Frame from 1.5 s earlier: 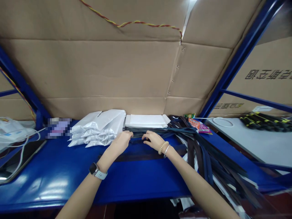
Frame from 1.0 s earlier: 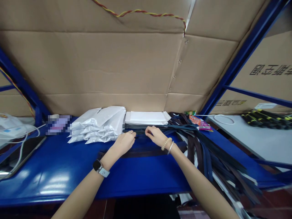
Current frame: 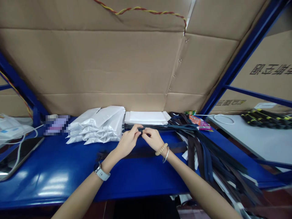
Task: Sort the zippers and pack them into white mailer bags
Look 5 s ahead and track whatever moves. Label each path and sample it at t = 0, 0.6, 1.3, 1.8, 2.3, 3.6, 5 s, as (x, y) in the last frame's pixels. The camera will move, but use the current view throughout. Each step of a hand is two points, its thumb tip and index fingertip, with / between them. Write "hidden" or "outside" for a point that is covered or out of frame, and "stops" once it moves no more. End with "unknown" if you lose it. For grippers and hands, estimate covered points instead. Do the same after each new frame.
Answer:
navy blue zipper: (164, 130) (132, 118) (138, 122) (133, 127) (131, 127) (152, 137) (149, 147)
left hand: (139, 133)/(143, 128) (89, 112)/(83, 107) (141, 132)/(141, 135) (143, 136)/(142, 140) (143, 138)/(140, 142) (105, 144)/(102, 147) (104, 154)/(106, 155)
right hand: (143, 134)/(145, 140) (169, 120)/(170, 126) (154, 120)/(159, 130) (144, 133)/(152, 137) (145, 133)/(154, 132) (203, 122)/(207, 119) (189, 122)/(192, 122)

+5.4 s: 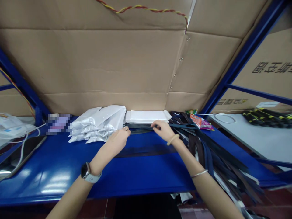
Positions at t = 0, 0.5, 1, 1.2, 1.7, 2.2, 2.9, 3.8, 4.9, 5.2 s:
dark teal zipper: (162, 130) (164, 129) (164, 128) (164, 128) (164, 128) (164, 128) (164, 128) (153, 124) (137, 158) (140, 168)
left hand: (125, 136)/(129, 138) (128, 135)/(133, 133) (140, 134)/(139, 124) (140, 136)/(140, 129) (137, 137)/(144, 133) (138, 137)/(143, 134) (139, 139)/(146, 136) (134, 132)/(133, 131) (135, 137)/(137, 137) (143, 139)/(140, 146)
right hand: (156, 129)/(153, 128) (148, 135)/(143, 136) (143, 138)/(142, 139) (141, 139)/(142, 139) (143, 137)/(143, 140) (143, 139)/(142, 140) (145, 137)/(146, 140) (159, 127)/(159, 129) (155, 133)/(156, 138) (150, 129)/(153, 141)

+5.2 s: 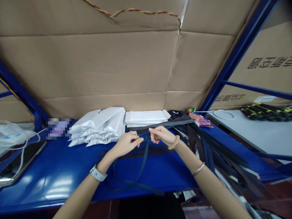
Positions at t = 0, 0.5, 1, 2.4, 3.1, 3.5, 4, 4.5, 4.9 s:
dark teal zipper: (141, 169) (142, 173) (139, 173) (146, 147) (145, 152) stops
grey zipper: (169, 124) (169, 124) (169, 124) (169, 124) (169, 124) (169, 124) (162, 128) stops
left hand: (143, 139)/(140, 147) (146, 141)/(145, 148) (144, 138)/(145, 147) (101, 154)/(96, 166) (117, 148)/(115, 152) (125, 139)/(127, 141) (128, 138)/(128, 138) (133, 134)/(132, 134) (137, 134)/(137, 139)
right hand: (150, 129)/(152, 141) (144, 133)/(152, 142) (144, 136)/(154, 139) (188, 136)/(197, 139) (151, 134)/(150, 134) (141, 138)/(138, 135) (141, 138)/(140, 136) (138, 137)/(138, 142) (144, 131)/(146, 135)

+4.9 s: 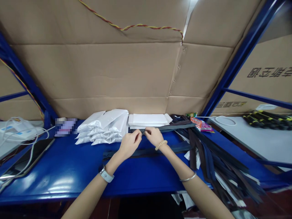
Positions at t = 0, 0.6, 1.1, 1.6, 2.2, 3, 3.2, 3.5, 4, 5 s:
grey zipper: (165, 128) (132, 122) (135, 135) (125, 134) (125, 133) (154, 141) (156, 145) (153, 149) (150, 160) (149, 158)
left hand: (141, 134)/(140, 139) (87, 120)/(88, 128) (130, 125)/(133, 124) (144, 136)/(143, 141) (141, 138)/(142, 142) (113, 139)/(113, 145) (105, 141)/(105, 147) (102, 143)/(101, 149) (111, 147)/(108, 152) (135, 137)/(134, 135)
right hand: (146, 132)/(148, 136) (168, 122)/(168, 125) (157, 127)/(160, 134) (145, 127)/(149, 139) (141, 131)/(146, 142) (190, 134)/(194, 146) (207, 137)/(211, 149) (201, 141)/(204, 151) (181, 140)/(184, 144) (146, 137)/(144, 138)

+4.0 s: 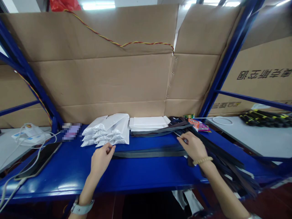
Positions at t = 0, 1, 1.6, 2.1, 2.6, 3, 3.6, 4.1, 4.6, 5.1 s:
dark brown zipper: (162, 130) (162, 130) (162, 130) (160, 130) (148, 135) (132, 139) (136, 150) (128, 151) (129, 149) (132, 148)
left hand: (115, 147)/(112, 152) (136, 138)/(135, 136) (140, 132)/(139, 133) (138, 134)/(138, 133) (130, 139)/(131, 136) (87, 141)/(84, 139) (137, 153)/(137, 157) (152, 157)/(152, 164) (149, 158)/(149, 165) (140, 153)/(140, 161)
right hand: (178, 139)/(181, 143) (146, 137)/(145, 139) (143, 136)/(141, 136) (143, 136)/(143, 139) (154, 138)/(155, 141) (172, 137)/(175, 142) (161, 143)/(163, 155) (153, 154)/(158, 161) (152, 158)/(160, 162) (153, 156)/(159, 158)

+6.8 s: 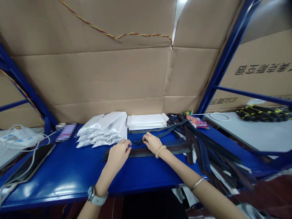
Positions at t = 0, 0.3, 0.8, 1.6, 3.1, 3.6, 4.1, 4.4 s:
dark teal zipper: (163, 134) (164, 133) (160, 132) (160, 135) (133, 146) (118, 149) (123, 145) (123, 144)
left hand: (129, 148)/(131, 146) (137, 144)/(138, 142) (137, 139)/(135, 139) (138, 143)/(138, 144) (91, 144)/(90, 142) (142, 147)/(141, 149) (148, 149)/(147, 151) (146, 148)/(149, 150)
right hand: (145, 142)/(144, 141) (145, 139)/(144, 141) (140, 144)/(139, 146) (144, 142)/(146, 147) (176, 137)/(179, 142) (153, 136)/(160, 146) (150, 144)/(156, 152) (149, 148)/(160, 151)

